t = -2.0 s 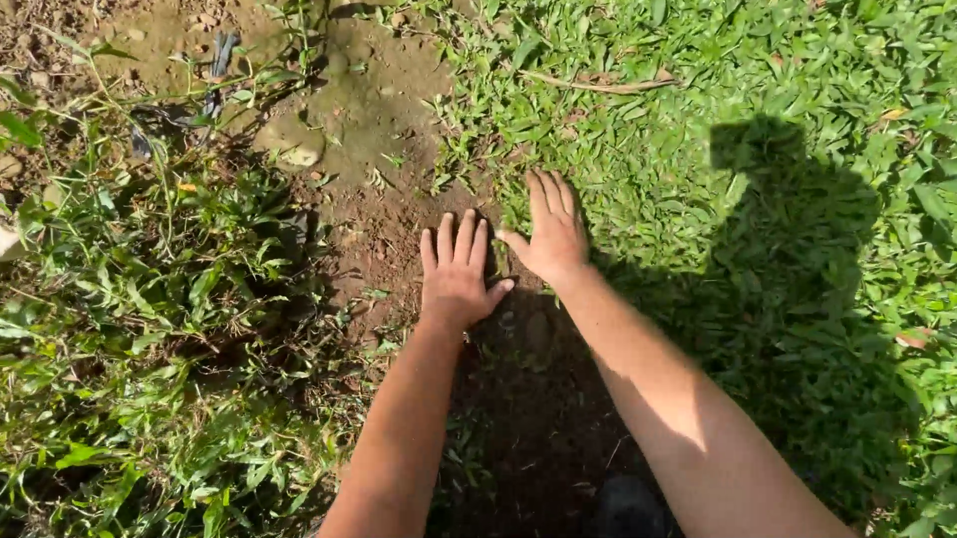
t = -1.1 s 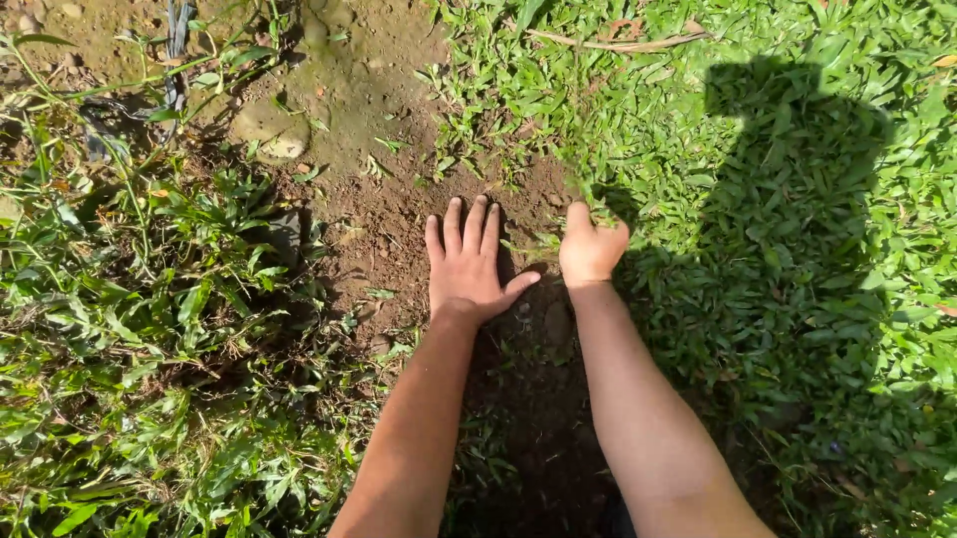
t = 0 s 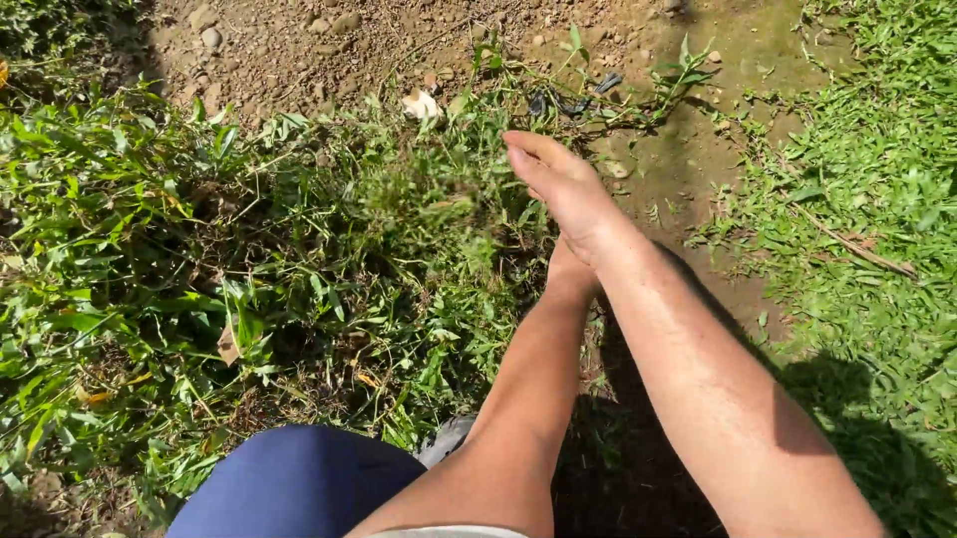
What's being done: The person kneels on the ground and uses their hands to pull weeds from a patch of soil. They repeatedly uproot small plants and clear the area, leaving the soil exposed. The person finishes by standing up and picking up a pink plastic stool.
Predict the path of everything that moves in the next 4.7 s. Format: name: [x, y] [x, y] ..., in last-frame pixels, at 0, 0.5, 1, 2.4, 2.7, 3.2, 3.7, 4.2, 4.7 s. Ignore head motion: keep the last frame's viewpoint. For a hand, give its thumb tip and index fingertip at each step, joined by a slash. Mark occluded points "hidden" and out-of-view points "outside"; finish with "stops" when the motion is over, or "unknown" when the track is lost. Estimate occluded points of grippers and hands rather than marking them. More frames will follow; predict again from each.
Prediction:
curved dry brown stalk: [860, 250] [860, 250] [860, 250] [860, 250] [860, 250] [852, 237] [856, 254] [866, 269] [831, 244]
clump of weeds with roots: hidden hidden [791, 257] [773, 232] [753, 188] [760, 196] [740, 250] [750, 214] [702, 216]
left hand: [600, 258]/[598, 250] [700, 314]/[697, 280] [724, 299]/[713, 256] [725, 300]/[716, 256] [727, 298]/[716, 254] [725, 297]/[716, 254] [728, 297]/[717, 255] [726, 305]/[710, 264] [669, 292]/[651, 291]
right hand: [517, 150]/[515, 139] [836, 309]/[843, 307] [755, 270]/[792, 252] [782, 247]/[779, 249] [724, 181]/[757, 165] [760, 178]/[748, 187] [770, 268]/[749, 279] [720, 237]/[771, 211] [706, 244]/[707, 229]

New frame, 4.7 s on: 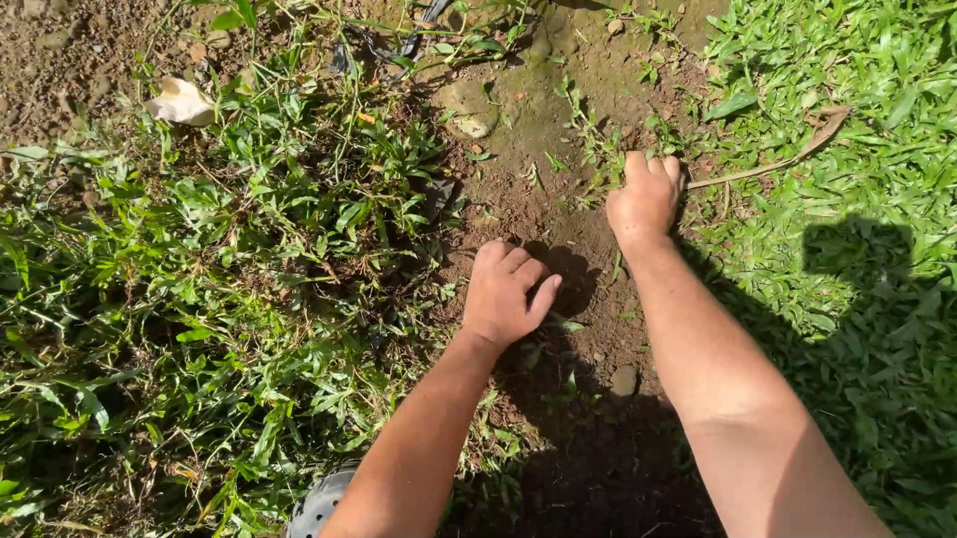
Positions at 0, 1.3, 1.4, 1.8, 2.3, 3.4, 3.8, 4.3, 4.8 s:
curved dry brown stalk: [778, 163] [364, 206] [297, 213] [317, 299] stops
clump of weeds with roots: [613, 154] [9, 227] [95, 298] hidden hidden hidden hidden hidden hidden
small tuft of grass: hidden hidden hidden hidden [676, 204] [676, 204] [676, 204] [679, 207] [730, 260]
left hand: [559, 280]/[541, 279] [520, 275]/[525, 262] [510, 274]/[519, 257] [546, 269]/[527, 214] [548, 265]/[528, 215] [543, 260]/[537, 213] [555, 264]/[534, 211] stops
right hand: [623, 190]/[622, 171] [20, 310]/[159, 192] [216, 289]/[262, 178] [605, 245]/[640, 208] [556, 197]/[582, 205] [515, 249]/[534, 222] [634, 231]/[667, 208] [652, 226]/[662, 237] [721, 275]/[719, 290]

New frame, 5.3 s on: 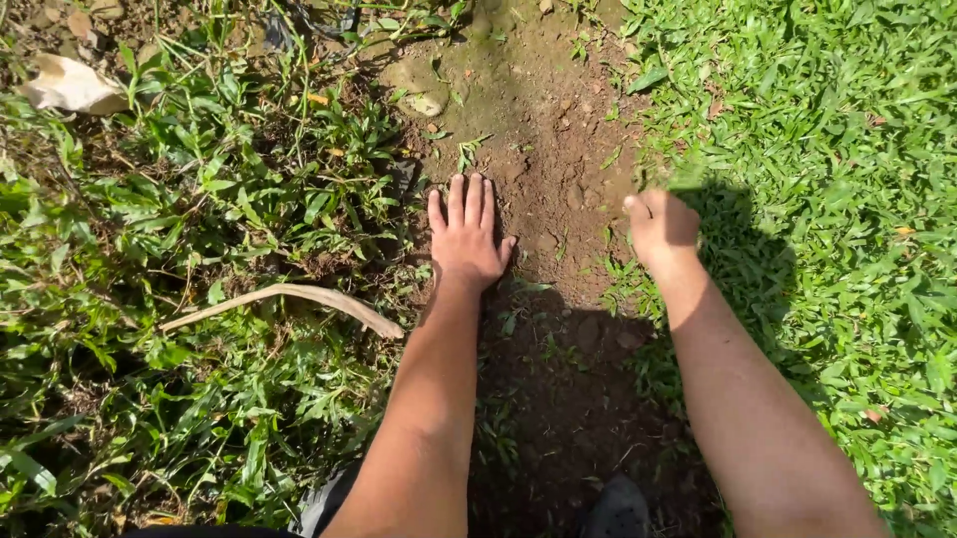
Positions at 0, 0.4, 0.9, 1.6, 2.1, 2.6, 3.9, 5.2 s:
handful of green grass: hidden hidden [698, 360] [661, 340] [658, 339] [653, 347] [845, 414] [663, 306]
left hand: [509, 236]/[485, 187] [519, 252]/[510, 205] [585, 288]/[586, 249] [587, 286]/[593, 247] [585, 289]/[590, 251] [589, 292]/[585, 252] [617, 375]/[611, 356] [558, 410]/[546, 401]
right hand: [619, 201]/[628, 211] [517, 188]/[505, 179] [661, 361]/[714, 344] [638, 334]/[649, 340] [640, 331]/[641, 344] [648, 345]/[642, 365] [834, 396]/[808, 412] [647, 312]/[663, 298]

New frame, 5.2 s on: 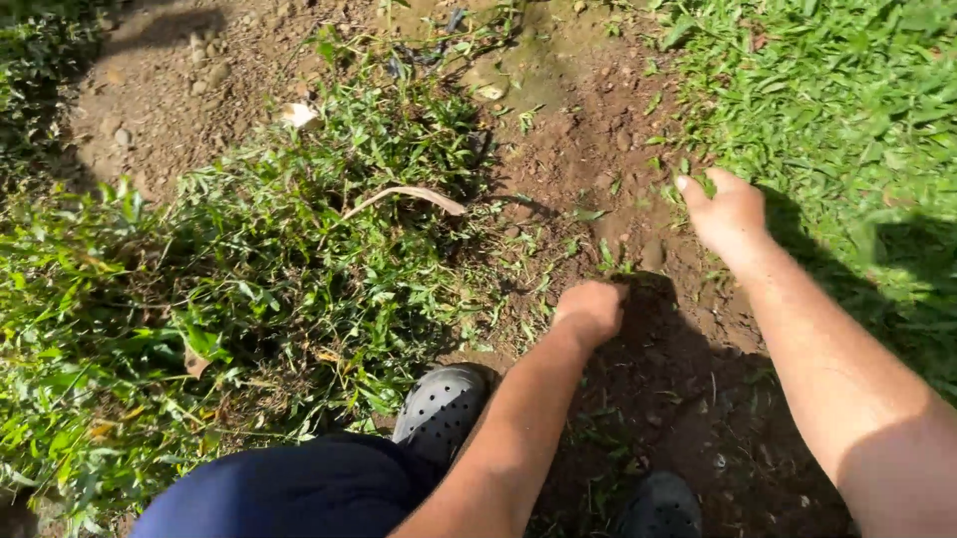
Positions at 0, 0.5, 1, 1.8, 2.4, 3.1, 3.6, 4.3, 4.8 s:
bunch of leafy weeds: hidden hidden [782, 258] [772, 238] [764, 218] [726, 213] [782, 195] [681, 208] [734, 184]
left hand: [624, 313]/[616, 312] [594, 266]/[597, 263] [667, 333]/[660, 271] stops
right hand: [674, 181]/[703, 182] [647, 96]/[637, 93] [771, 294]/[784, 259] [762, 237]/[772, 250] [747, 227]/[762, 193] [716, 234]/[729, 235] [786, 197]/[790, 212] [685, 218]/[681, 213] [722, 199]/[740, 195]

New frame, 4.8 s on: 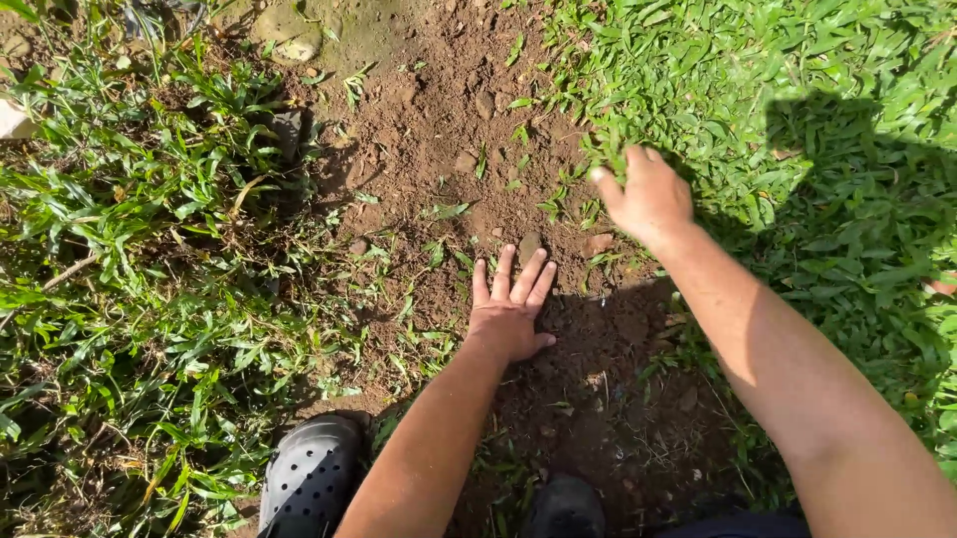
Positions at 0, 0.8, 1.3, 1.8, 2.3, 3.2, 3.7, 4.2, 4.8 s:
bunch of leafy weeds: [613, 157] [601, 153] [578, 163] [568, 150] outside hidden hidden hidden hidden
handful of grass blades: hidden hidden hidden hidden hidden [609, 142] [609, 142] [576, 50] [645, 46]
left hand: [555, 339]/[550, 264] [552, 337]/[550, 266] [552, 336]/[551, 267] [559, 340]/[555, 270] [468, 256]/[475, 261] [529, 238]/[485, 164] [524, 234]/[475, 161] stops
right hand: [600, 178]/[622, 167] [598, 177]/[611, 160] [574, 187]/[575, 174] [577, 177]/[591, 170] [98, 109]/[115, 59] [597, 173]/[625, 133] [563, 121]/[555, 81] [567, 82]/[569, 95] [657, 57]/[649, 83]

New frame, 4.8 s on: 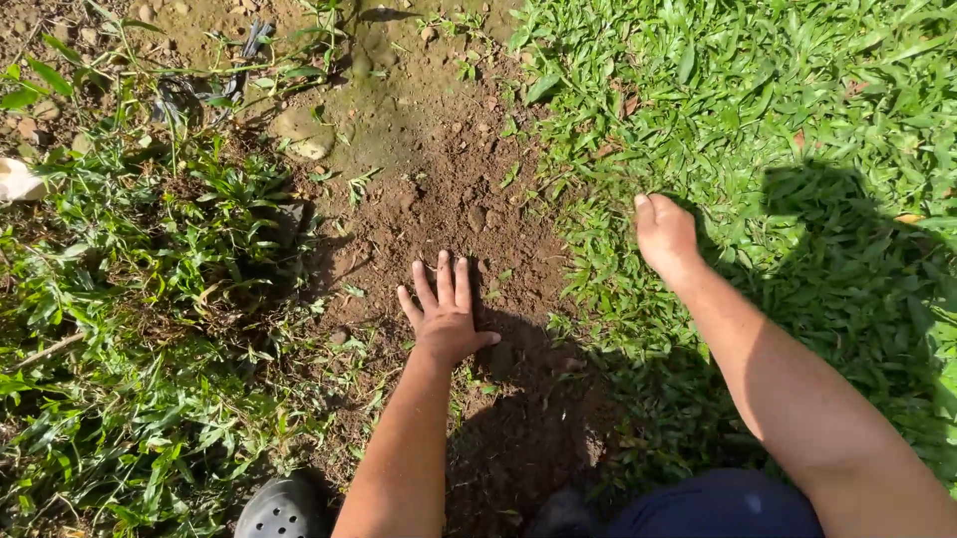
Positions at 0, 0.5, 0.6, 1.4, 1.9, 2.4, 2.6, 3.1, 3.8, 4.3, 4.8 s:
handful of grass blades: [628, 194] [673, 194] [652, 194] [584, 200] [575, 211] [591, 234] [311, 245] [23, 356] hidden hidden hidden
left hand: [497, 343]/[459, 262] [496, 342]/[461, 264] [497, 342]/[462, 264] [498, 341]/[461, 263] [498, 339]/[463, 260] [488, 317]/[466, 261] [469, 298]/[466, 288] [433, 288]/[442, 259] [526, 265]/[519, 201] [541, 259]/[529, 195] [539, 256]/[531, 193]
right hand: [639, 202]/[631, 218] [681, 203]/[674, 220] [637, 212]/[651, 216] [579, 224]/[593, 226] [586, 238]/[599, 242] [606, 218]/[619, 258] [355, 238]/[377, 254] [73, 192]/[76, 181] [582, 272]/[615, 241] [581, 251]/[608, 248] [586, 263]/[613, 266]

